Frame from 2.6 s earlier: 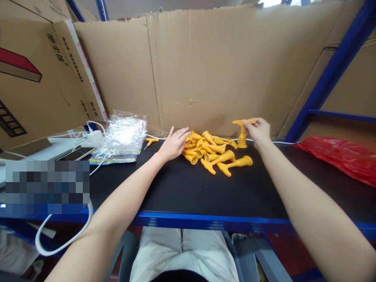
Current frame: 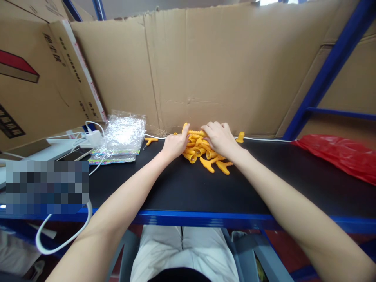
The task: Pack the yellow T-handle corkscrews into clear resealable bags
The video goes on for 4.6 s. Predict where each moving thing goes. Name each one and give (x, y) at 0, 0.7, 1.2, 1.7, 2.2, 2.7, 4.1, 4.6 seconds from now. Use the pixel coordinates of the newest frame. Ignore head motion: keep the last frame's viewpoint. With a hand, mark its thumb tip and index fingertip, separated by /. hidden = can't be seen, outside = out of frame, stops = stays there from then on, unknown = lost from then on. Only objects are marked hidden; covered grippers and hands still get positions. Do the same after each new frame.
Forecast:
yellow T-handle corkscrew: (186, 129) (189, 131) (183, 129) (182, 130) (181, 129) (182, 131) (153, 135) (153, 140)
yellow corkscrew sleeve: (203, 134) (203, 139) (201, 137) (199, 137) (198, 137) (196, 137) (202, 134) (203, 134)
left hand: (187, 136)/(188, 124) (186, 139)/(191, 128) (185, 136)/(188, 131) (184, 138)/(184, 137) (182, 138)/(184, 136) (182, 138)/(185, 138) (156, 142)/(157, 139) (156, 146)/(157, 143)
right hand: (205, 136)/(202, 132) (201, 146)/(203, 144) (202, 139)/(200, 137) (198, 141)/(198, 138) (199, 139)/(197, 136) (200, 139)/(195, 137) (204, 139)/(199, 133) (204, 139)/(200, 133)

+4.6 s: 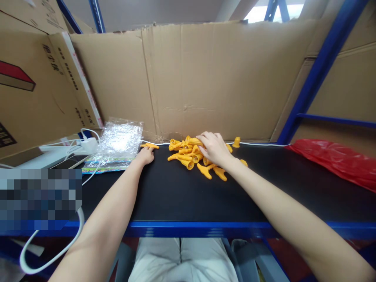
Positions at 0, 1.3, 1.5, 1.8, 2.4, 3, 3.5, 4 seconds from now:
yellow corkscrew sleeve: (199, 142) (247, 145) (247, 144) (244, 143) stops
yellow T-handle corkscrew: (204, 170) (204, 170) (204, 170) (204, 170) (204, 170) (205, 170) (186, 140) (183, 141)
yellow corkscrew sleeve: (221, 161) (221, 161) (221, 161) (221, 161) (221, 161) (218, 164) (202, 144) (200, 146)
left hand: (153, 152)/(154, 149) (160, 147)/(163, 145) (160, 147)/(163, 145) (161, 147)/(164, 145) (163, 146)/(167, 145) (176, 144)/(181, 142) (189, 150)/(190, 139) (185, 149)/(185, 140)
right hand: (201, 145)/(197, 139) (246, 151)/(245, 151) (244, 152)/(244, 150) (241, 150)/(242, 148) (233, 144)/(234, 147) (222, 167)/(219, 163) (202, 148)/(200, 143) (201, 150)/(198, 146)

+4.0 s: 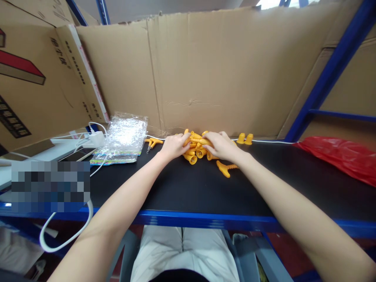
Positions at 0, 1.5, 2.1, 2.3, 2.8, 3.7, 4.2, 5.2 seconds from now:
yellow T-handle corkscrew: (187, 136) (183, 139) (167, 135) (165, 134) (165, 131) (155, 133) (156, 140) (160, 143)
yellow corkscrew sleeve: (205, 141) (205, 142) (258, 136) (261, 144) (259, 141) (256, 140) stops
yellow T-handle corkscrew: (224, 168) (224, 168) (224, 168) (224, 168) (224, 168) (224, 168) (224, 168) (204, 158)
yellow corkscrew sleeve: (245, 162) (245, 162) (245, 162) (245, 162) (245, 162) (245, 162) (245, 162) (231, 163)
left hand: (189, 144)/(189, 135) (184, 143)/(184, 137) (169, 139)/(169, 135) (167, 139)/(168, 136) (164, 136)/(167, 130) (156, 142)/(160, 133) (155, 147)/(160, 142) (193, 145)/(194, 137)
right hand: (205, 145)/(203, 141) (207, 145)/(204, 141) (253, 137)/(260, 130) (258, 148)/(265, 142) (255, 149)/(256, 147) (251, 148)/(254, 147) unknown

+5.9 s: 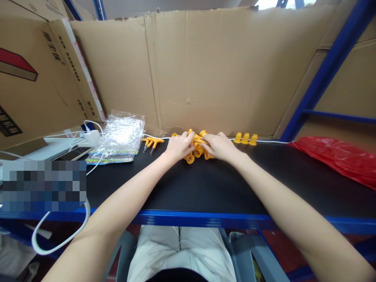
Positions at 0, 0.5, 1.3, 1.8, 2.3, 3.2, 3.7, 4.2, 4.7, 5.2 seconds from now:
yellow T-handle corkscrew: (193, 139) (189, 136) (188, 140) (165, 134) (162, 140) (163, 144) (162, 144) hidden hidden hidden
yellow corkscrew sleeve: (204, 142) (204, 140) (202, 142) (233, 128) (265, 143) hidden hidden (252, 137) stops
yellow T-handle corkscrew: (229, 156) (229, 156) (229, 156) (229, 156) (229, 156) (229, 156) (229, 156) (221, 148) (211, 139) (183, 145)
yellow corkscrew sleeve: (212, 155) (212, 155) (212, 155) (212, 155) (212, 155) (212, 155) (212, 155) (211, 156) (219, 132) (203, 142)
left hand: (191, 144)/(192, 134) (189, 143)/(188, 134) (186, 144)/(185, 137) (164, 137)/(163, 136) (164, 141)/(165, 141) (162, 148)/(166, 142) (158, 147)/(166, 143) (177, 141)/(183, 137) (190, 147)/(192, 135) (183, 145)/(184, 138)
right hand: (202, 144)/(203, 143) (202, 144)/(202, 139) (203, 145)/(201, 142) (228, 130)/(230, 127) (260, 141)/(266, 140) unknown

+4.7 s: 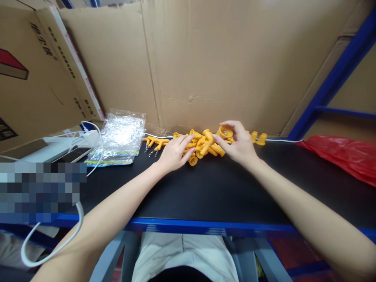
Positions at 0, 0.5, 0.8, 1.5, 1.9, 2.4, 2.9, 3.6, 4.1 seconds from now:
yellow T-handle corkscrew: (215, 139) (185, 145) (185, 145) (185, 146) (183, 144) (183, 146) (181, 149) (181, 143) (181, 146)
yellow corkscrew sleeve: (225, 133) (207, 144) (208, 144) (206, 144) (206, 142) (206, 143) (204, 149) (206, 145) (207, 143)
left hand: (193, 149)/(195, 136) (186, 146)/(186, 138) (186, 147)/(187, 139) (187, 148)/(189, 142) (185, 146)/(185, 139) (185, 149)/(186, 144) (184, 151)/(184, 146) (181, 146)/(184, 139) (183, 150)/(184, 146)
right hand: (216, 137)/(218, 126) (207, 148)/(205, 141) (208, 147)/(205, 143) (210, 149)/(205, 140) (210, 146)/(209, 139) (214, 147)/(209, 140) (208, 153)/(207, 145) (207, 152)/(208, 142) (215, 147)/(208, 141)

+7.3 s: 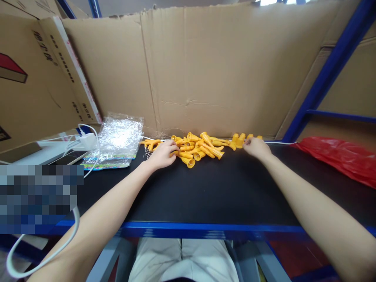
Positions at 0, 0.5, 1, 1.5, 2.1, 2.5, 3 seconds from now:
yellow T-handle corkscrew with sleeve: (213, 150) (212, 149) (203, 138) (195, 145) stops
left hand: (174, 154)/(180, 153) (178, 156)/(185, 154) (184, 149)/(188, 135) (186, 148)/(187, 141) stops
right hand: (244, 146)/(244, 146) (213, 153)/(217, 152) (214, 146)/(212, 138) (203, 152)/(200, 146) (203, 151)/(202, 147) (204, 151)/(202, 146) (207, 148)/(202, 145)

